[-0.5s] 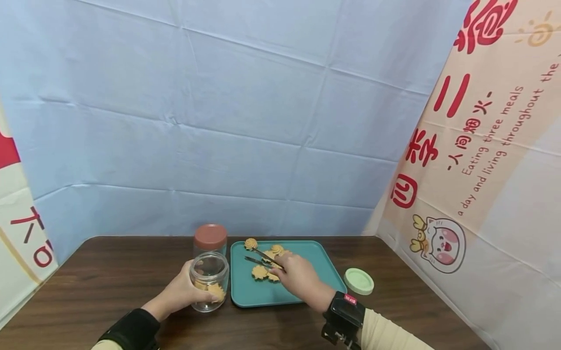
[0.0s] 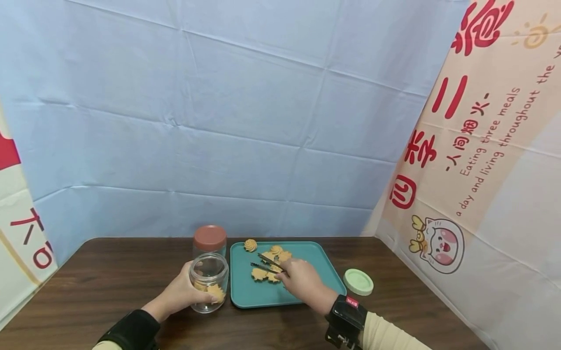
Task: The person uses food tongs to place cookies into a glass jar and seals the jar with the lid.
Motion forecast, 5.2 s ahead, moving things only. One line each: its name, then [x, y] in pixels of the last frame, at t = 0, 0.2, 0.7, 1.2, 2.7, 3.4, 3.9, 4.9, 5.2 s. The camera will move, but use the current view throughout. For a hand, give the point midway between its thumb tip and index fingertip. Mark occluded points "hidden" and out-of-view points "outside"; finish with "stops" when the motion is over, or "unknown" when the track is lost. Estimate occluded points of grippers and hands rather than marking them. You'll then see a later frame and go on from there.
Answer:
metal food tongs: [277, 270] [278, 272] [280, 274] [279, 277] [275, 274] [279, 269] [279, 265] [254, 264] [245, 265]
flower-shaped cookie: [259, 274] [259, 274] [259, 274] [259, 273] [257, 265] [259, 258] [258, 253] [230, 251] [221, 252]
right hand: [285, 278] [285, 278] [285, 280] [285, 286] [286, 281] [288, 276] [287, 271] [264, 272] [253, 271]

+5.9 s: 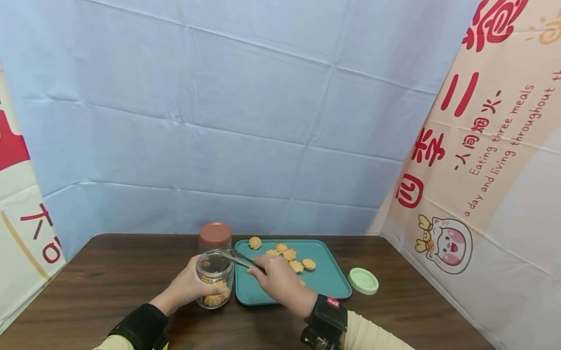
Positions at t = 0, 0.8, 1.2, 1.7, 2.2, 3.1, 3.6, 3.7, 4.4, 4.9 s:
metal food tongs: [246, 262] [282, 264] [287, 265] [296, 271] [297, 279] [297, 281] [295, 277] [295, 277] [297, 271] [286, 264]
flower-shaped cookie: [278, 273] [278, 273] [278, 273] [278, 273] [278, 273] [280, 271] [280, 264] [280, 264] [278, 257] [265, 250]
right hand: [254, 270] [284, 266] [291, 271] [302, 281] [305, 285] [306, 287] [308, 283] [308, 283] [305, 280] [294, 270]

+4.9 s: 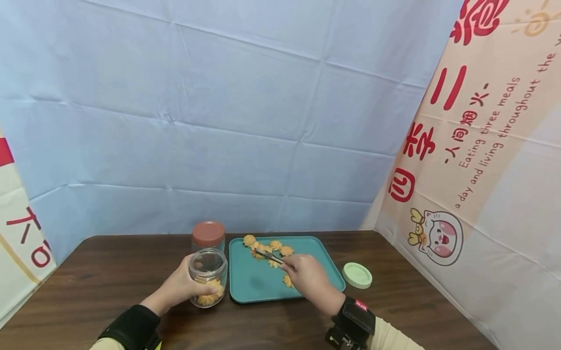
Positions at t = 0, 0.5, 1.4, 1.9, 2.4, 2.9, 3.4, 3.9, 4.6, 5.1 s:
metal food tongs: [280, 262] [265, 258] [240, 261] [235, 263] [234, 263] [232, 262] [242, 259] [262, 264] [279, 265] [290, 268]
flower-shaped cookie: [258, 248] [243, 246] [216, 251] [212, 252] [210, 253] [206, 266] hidden hidden hidden hidden
right hand: [287, 267] [273, 264] [249, 267] [244, 269] [242, 269] [240, 269] [250, 269] [267, 270] [284, 269] [297, 277]

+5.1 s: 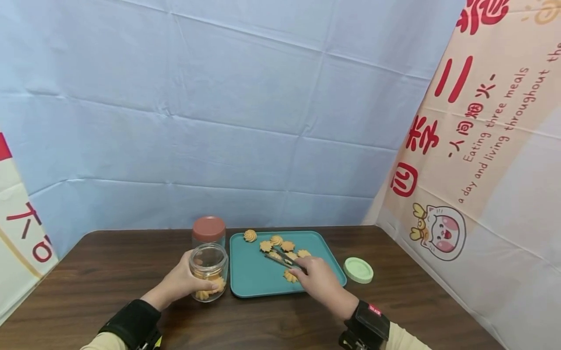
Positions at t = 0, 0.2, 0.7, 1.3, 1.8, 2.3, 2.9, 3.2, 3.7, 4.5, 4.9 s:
metal food tongs: [290, 263] [295, 265] [300, 269] [307, 275] [311, 279] [311, 281] [310, 274] [302, 268] [286, 261] [254, 255] [240, 256]
flower-shaped cookie: [290, 276] [290, 276] [290, 276] [290, 276] [293, 275] [293, 273] [291, 264] [281, 259] [265, 252] [230, 246] [216, 249]
right hand: [297, 273] [301, 274] [305, 275] [313, 283] [318, 285] [319, 288] [317, 278] [309, 273] [295, 269] [264, 260] [250, 263]

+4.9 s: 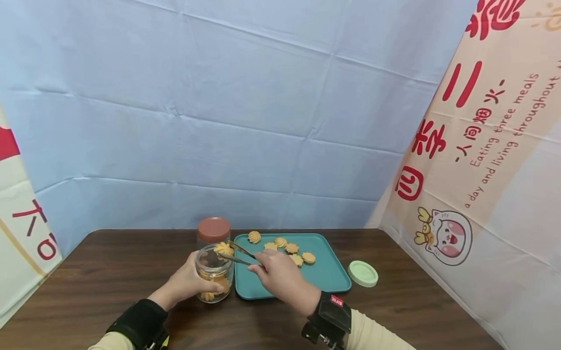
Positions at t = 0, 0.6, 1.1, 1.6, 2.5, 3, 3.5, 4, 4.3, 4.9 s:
metal food tongs: [246, 258] [242, 259] [267, 260] [276, 260] [293, 261] [305, 265] [318, 268] [327, 269] [330, 270] [341, 274]
right hand: [256, 265] [251, 263] [272, 266] [283, 263] [300, 264] [312, 270] [324, 270] [333, 273] [337, 276] [348, 278]

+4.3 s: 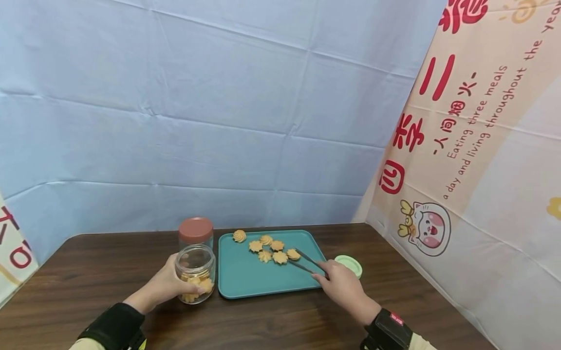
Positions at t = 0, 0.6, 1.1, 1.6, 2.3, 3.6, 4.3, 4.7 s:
metal food tongs: [313, 266] [324, 270] [330, 273] [336, 279] stops
light green jar lid: [348, 266] [348, 266] [348, 266] [348, 266] [346, 265] [343, 263] [340, 254] [321, 250]
right hand: [319, 272] [330, 273] [339, 277] [343, 285] [352, 270] [347, 262] [341, 254] [321, 251]

